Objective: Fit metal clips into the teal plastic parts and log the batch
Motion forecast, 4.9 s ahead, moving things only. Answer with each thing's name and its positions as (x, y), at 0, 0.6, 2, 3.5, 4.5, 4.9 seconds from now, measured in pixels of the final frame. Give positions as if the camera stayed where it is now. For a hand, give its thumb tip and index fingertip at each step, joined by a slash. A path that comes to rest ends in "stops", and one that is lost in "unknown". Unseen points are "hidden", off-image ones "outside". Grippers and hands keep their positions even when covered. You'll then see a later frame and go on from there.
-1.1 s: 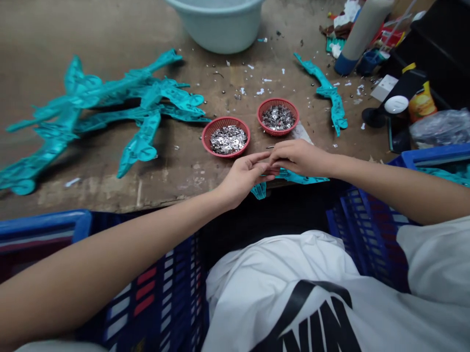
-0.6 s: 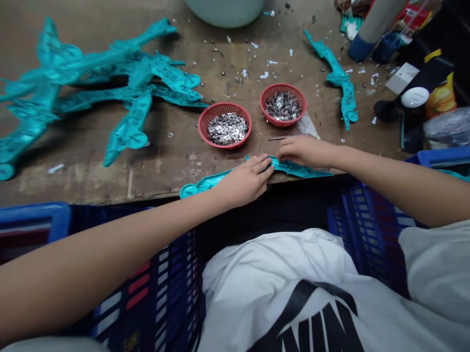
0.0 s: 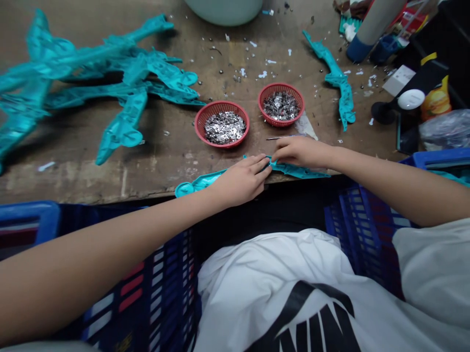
teal plastic bow-shaped part: (256, 169) (254, 167) (258, 168) (344, 77) (342, 71) (341, 68)
teal plastic bow-shaped part: (137, 72) (137, 72) (137, 72) (86, 42) outside (268, 145)
left hand: (262, 182)/(273, 169) (257, 171)/(265, 156) (256, 173)/(269, 162) (124, 92)/(109, 91) (193, 141)/(191, 136) (151, 129)/(180, 119)
right hand: (276, 158)/(270, 161) (289, 163)/(282, 163) (277, 158)/(272, 160) (330, 92)/(349, 71) (323, 68)/(311, 86) (309, 166)/(316, 166)

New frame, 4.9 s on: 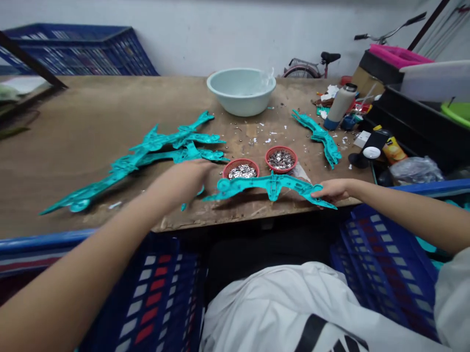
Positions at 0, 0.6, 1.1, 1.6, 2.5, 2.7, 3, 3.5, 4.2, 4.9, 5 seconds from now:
teal plastic bow-shaped part: (273, 186) (270, 200) (269, 200) (270, 199) (271, 199) (271, 200) (270, 197) (271, 201) (271, 200) (266, 201) (267, 201)
small metal clip: hidden hidden hidden hidden hidden (257, 178) (267, 181) hidden hidden hidden hidden
left hand: (198, 180)/(215, 172) (260, 219)/(271, 208) (248, 185)/(246, 190) (243, 183)/(247, 183) (250, 178)/(254, 178) (258, 179)/(258, 178) (273, 184)/(267, 182) (269, 223)/(279, 201) (264, 223)/(277, 204) (266, 213)/(271, 191) (267, 213)/(274, 192)
right hand: (305, 200)/(312, 201) (284, 163)/(283, 164) (282, 159)/(280, 158) (294, 185)/(291, 188) (296, 192)/(293, 194) (294, 195)/(294, 197) (272, 185)/(263, 182) (287, 188)/(286, 193) (286, 192)/(285, 196) (293, 197)/(290, 196) (293, 201)/(291, 201)

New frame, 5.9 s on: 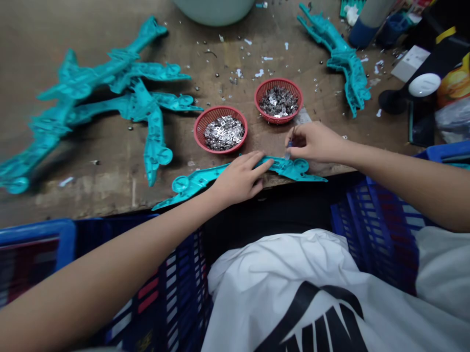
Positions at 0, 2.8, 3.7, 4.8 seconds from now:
teal plastic bow-shaped part: (261, 167) (342, 56) stops
teal plastic bow-shaped part: (145, 103) (251, 91) (258, 166) (265, 158)
thin metal rod tool: (292, 138) (274, 144) stops
right hand: (288, 152)/(284, 151) (299, 155)/(295, 146) (285, 105)/(277, 107) unknown

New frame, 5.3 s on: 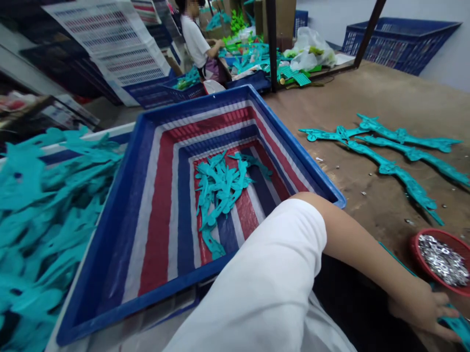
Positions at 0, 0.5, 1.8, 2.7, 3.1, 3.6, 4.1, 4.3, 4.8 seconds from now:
teal plastic bow-shaped part: (437, 308) (443, 304) (438, 299) (433, 299) (433, 299) (423, 299) (419, 300) (420, 299) (427, 295)
small metal clip: hidden hidden hidden (456, 257) outside hidden hidden hidden hidden
left hand: (372, 266)/(426, 289) (411, 307)/(448, 322) (393, 299)/(438, 309) (450, 257)/(453, 258) outside (414, 319)/(433, 318) (413, 318)/(439, 320) (412, 317)/(444, 324) (406, 311)/(438, 313)

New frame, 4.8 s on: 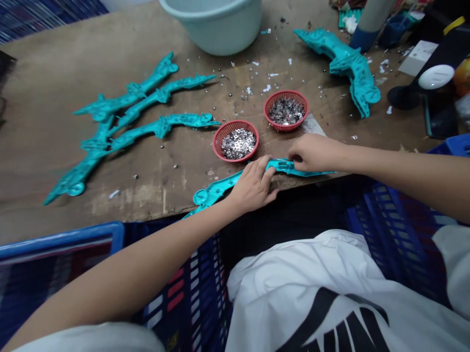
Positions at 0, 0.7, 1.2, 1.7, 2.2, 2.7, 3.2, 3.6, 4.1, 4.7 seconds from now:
teal plastic bow-shaped part: (264, 170) (263, 170) (263, 171) (266, 170) (265, 170) (258, 177) (255, 171) (272, 168) (272, 168) hidden
teal plastic bow-shaped part: (162, 125) (162, 125) (162, 125) (162, 125) (162, 125) (162, 125) (150, 99) (193, 124) (240, 151) (255, 171)
left hand: (275, 189)/(277, 169) (273, 180)/(279, 164) (271, 181)/(279, 158) (271, 181)/(278, 165) (270, 180)/(278, 165) (247, 154)/(262, 133) (171, 99)/(172, 95) (274, 128)/(279, 116) (239, 173)/(217, 128) (245, 181)/(239, 171)
right hand: (294, 163)/(290, 164) (294, 163)/(294, 166) (296, 159)/(297, 162) (280, 156)/(276, 151) (284, 150)/(281, 148) (285, 172)/(281, 156) (272, 161)/(269, 144) (291, 136)/(276, 117) (290, 140)/(278, 133) (291, 170)/(285, 154)

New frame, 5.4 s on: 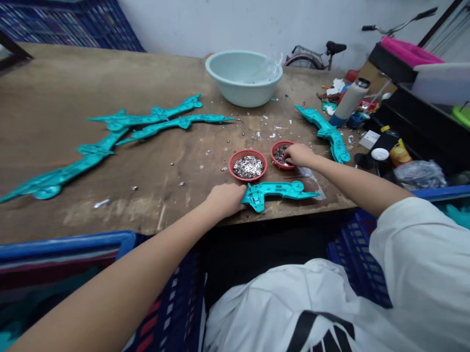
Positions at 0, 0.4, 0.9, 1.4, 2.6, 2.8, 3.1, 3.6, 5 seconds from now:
left hand: (242, 207)/(241, 194) (243, 206)/(240, 193) (272, 214)/(273, 193) (273, 221)/(283, 191) (276, 213)/(281, 184) (277, 215)/(280, 184) (277, 215)/(281, 185) (277, 212)/(280, 186) (276, 212)/(277, 184)
right hand: (287, 159)/(286, 158) (290, 156)/(289, 155) (294, 172)/(294, 170) (276, 141)/(276, 143) (297, 154)/(292, 153) (299, 155)/(293, 155) (292, 171)/(291, 172) (295, 155)/(292, 154) (285, 185)/(280, 188)

